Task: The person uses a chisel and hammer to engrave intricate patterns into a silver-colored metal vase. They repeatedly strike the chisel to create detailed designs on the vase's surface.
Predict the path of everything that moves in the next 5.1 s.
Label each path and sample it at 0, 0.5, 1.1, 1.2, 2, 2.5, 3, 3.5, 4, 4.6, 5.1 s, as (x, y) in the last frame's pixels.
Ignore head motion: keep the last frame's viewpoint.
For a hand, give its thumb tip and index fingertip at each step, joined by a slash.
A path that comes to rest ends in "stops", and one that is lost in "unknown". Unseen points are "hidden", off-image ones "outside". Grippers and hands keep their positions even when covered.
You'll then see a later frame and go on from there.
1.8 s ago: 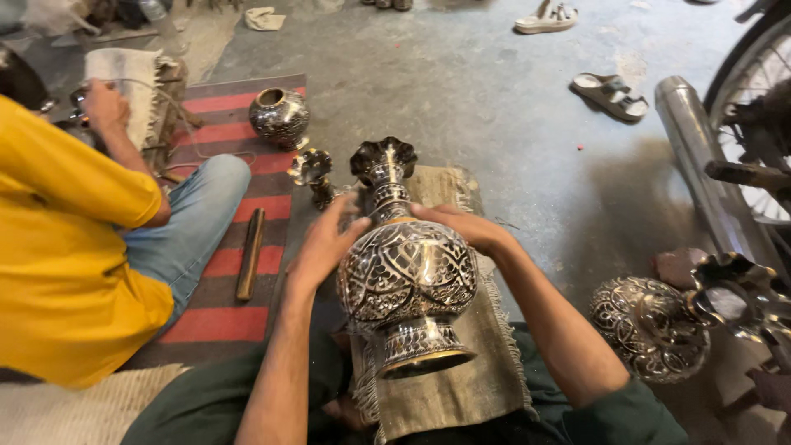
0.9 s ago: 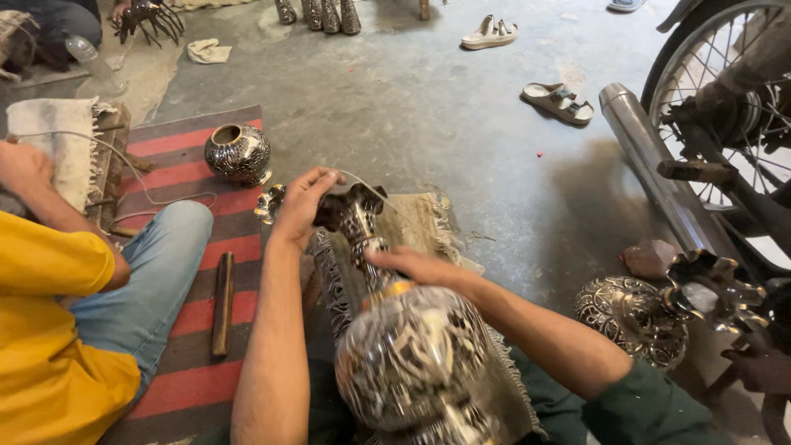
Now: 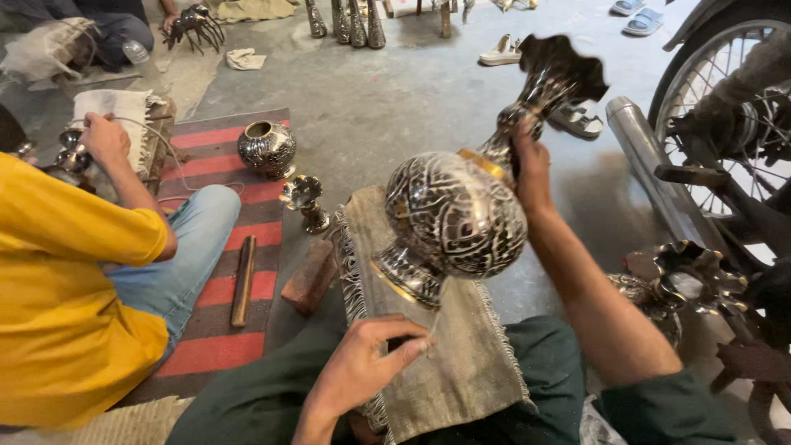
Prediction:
large engraved metal vase with fluted rim: (460, 210) (407, 253) (401, 267) (401, 270) (412, 257) (399, 249) (401, 242) (403, 246) (394, 259) stops
low work stand covered in fringed cloth: (433, 315) (433, 315) (433, 315) (429, 315) (422, 306) (408, 303) (415, 305) stops
left hand: (424, 344)/(426, 335) (359, 305)/(353, 303) (367, 328)/(340, 286) (381, 330)/(351, 287) (376, 271)/(387, 265) (368, 253)/(367, 240) (323, 247)/(321, 210) (357, 291)/(343, 270) (347, 312)/(338, 285) (346, 312)/(320, 285) (368, 314)/(381, 328)
right hand: (525, 118)/(497, 139) (403, 163)/(394, 193) (379, 191)/(379, 209) (383, 194)/(383, 207) (433, 180)/(431, 182) (429, 177)/(429, 186) (437, 172)/(416, 190) (498, 200)/(477, 212) (433, 307)/(438, 318) (419, 322)/(423, 332) (448, 310)/(451, 317)

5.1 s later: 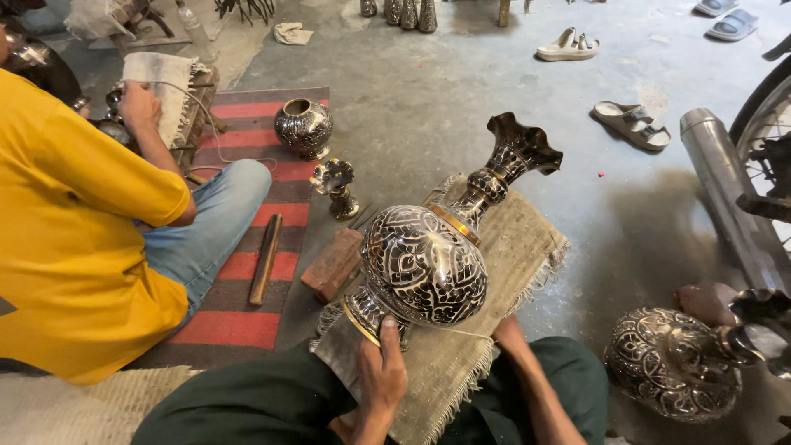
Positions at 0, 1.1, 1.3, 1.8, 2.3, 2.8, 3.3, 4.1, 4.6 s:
small metal chisel: hidden (426, 271) (389, 281) (372, 294) (373, 292) (378, 293) (373, 293) (379, 289) (370, 294)
dark wooden mallet stick: hidden hidden hidden outside (317, 362) (335, 336) (311, 339) (331, 326) (302, 328)
left hand: (389, 320)/(401, 336) outside/(370, 430) outside/(384, 440) outside (339, 407)/(288, 356) (332, 383)/(285, 332) (323, 378)/(279, 332) (316, 367)/(272, 320) (310, 362)/(271, 312)
right hand: (472, 322)/(474, 329) (436, 294)/(421, 274) (406, 305)/(411, 287) (386, 315)/(377, 296) (387, 314)/(369, 293) (390, 315)/(377, 292) (392, 314)/(371, 294) (391, 313)/(382, 297) (384, 321)/(367, 299)

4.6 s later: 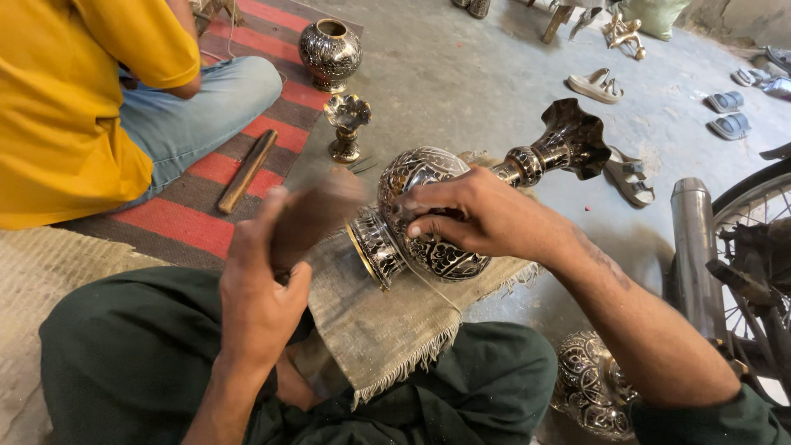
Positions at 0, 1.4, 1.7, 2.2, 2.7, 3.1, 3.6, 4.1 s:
small metal chisel: (404, 206) (412, 198) (413, 197) (413, 196) (416, 198) (415, 198) (417, 199) (416, 190)
dark wooden mallet stick: (311, 222) (304, 237) (291, 211) (313, 211) (339, 215) (333, 212) (345, 209) (343, 197)
left hand: (302, 263)/(291, 190) (315, 293)/(281, 207) (306, 268)/(272, 185) (306, 265)/(299, 184) (301, 252)/(303, 183) (298, 249)/(297, 179) (300, 242)/(295, 167) (305, 237)/(304, 159)
right hand: (409, 237)/(397, 212) (420, 224)/(418, 202) (416, 227)/(411, 200) (416, 226)/(410, 200) (415, 230)/(417, 210) (421, 229)/(411, 203) (420, 226)/(421, 208) (419, 219)/(417, 194)

